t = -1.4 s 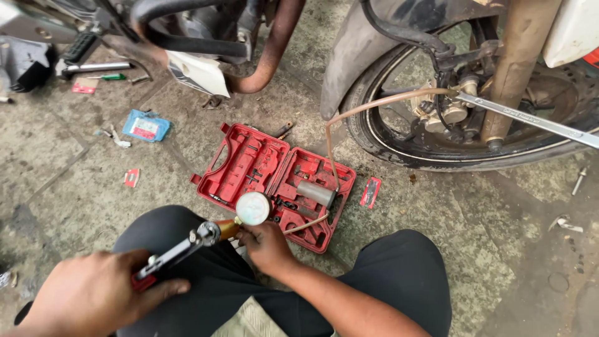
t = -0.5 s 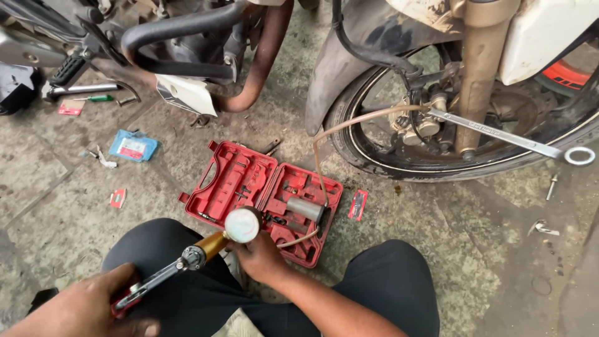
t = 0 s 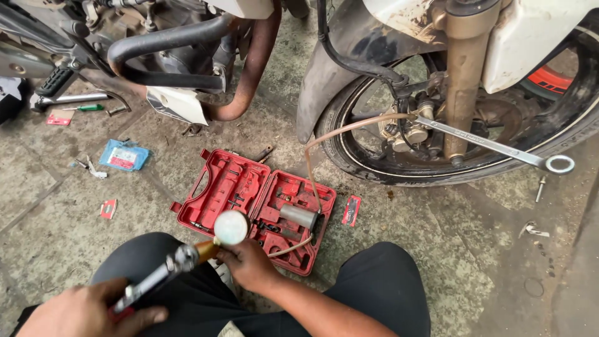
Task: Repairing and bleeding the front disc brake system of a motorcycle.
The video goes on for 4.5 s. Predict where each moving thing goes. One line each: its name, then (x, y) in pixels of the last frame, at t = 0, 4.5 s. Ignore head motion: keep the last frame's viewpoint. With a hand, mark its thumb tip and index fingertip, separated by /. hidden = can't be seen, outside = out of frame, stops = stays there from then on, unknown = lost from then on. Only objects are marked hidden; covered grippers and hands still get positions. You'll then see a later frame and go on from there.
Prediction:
long silver combination wrench: (492, 144) (500, 121)
right hand: (219, 254)/(215, 248) (519, 89)/(489, 116)

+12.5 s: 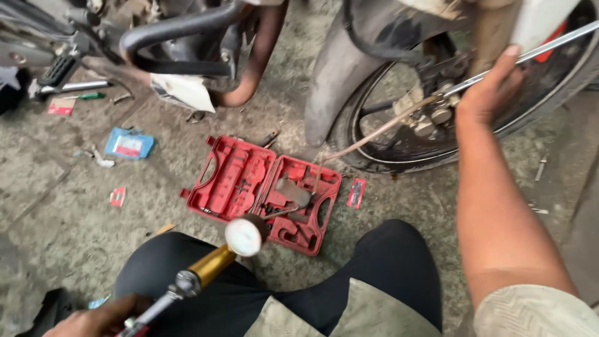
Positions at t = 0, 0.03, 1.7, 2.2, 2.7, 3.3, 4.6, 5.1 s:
hand vacuum pump with gauge: (198, 285) (198, 285) hidden hidden hidden (168, 237) (175, 293) (195, 250)
long silver combination wrench: (524, 57) (518, 60) (521, 67) (503, 70) (508, 66) (508, 71) (501, 72) (521, 64)
right hand: (514, 49)/(490, 57) (514, 50)/(491, 56) (505, 63)/(480, 65) (494, 61)/(472, 68) (490, 64)/(470, 70) (495, 68)/(471, 77) (511, 58)/(486, 61) (509, 58)/(484, 66)

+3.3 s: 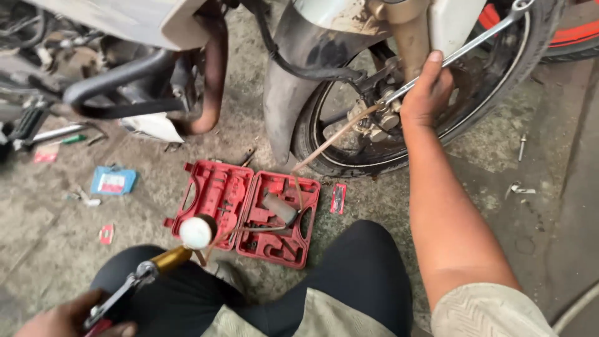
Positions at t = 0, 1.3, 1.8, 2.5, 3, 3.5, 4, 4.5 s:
hand vacuum pump with gauge: (154, 268) (162, 325) (176, 279) (196, 212) (228, 201) (217, 193) (190, 176) (190, 176)
long silver combination wrench: (456, 54) (451, 56) (467, 45) (460, 46) (487, 59) (487, 72) (481, 66) (489, 84)
left hand: (120, 327)/(106, 303) outside unknown
right hand: (440, 54)/(424, 65) (454, 40)/(436, 47) (451, 41)/(435, 52) (442, 44)/(426, 60) (469, 58)/(445, 79) (470, 68)/(443, 93) (473, 69)/(495, 67) (522, 66)/(526, 61)

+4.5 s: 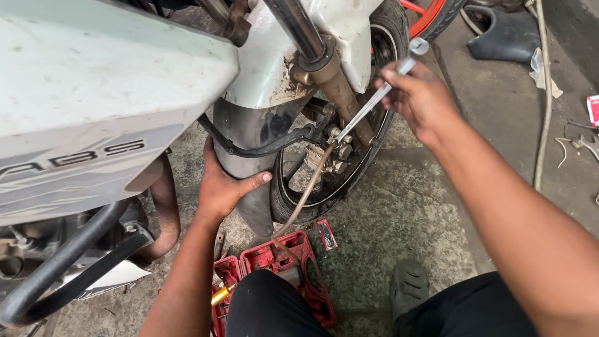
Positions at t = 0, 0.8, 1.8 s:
long silver combination wrench: (379, 95) (399, 136) (393, 115)
translucent bleeder hose: (307, 193) (314, 155) (300, 160)
left hand: (270, 176)/(211, 131) (322, 161)/(310, 165) (300, 162)/(295, 159)
right hand: (391, 76)/(389, 71) (415, 122)/(400, 149) (399, 94)/(398, 125)

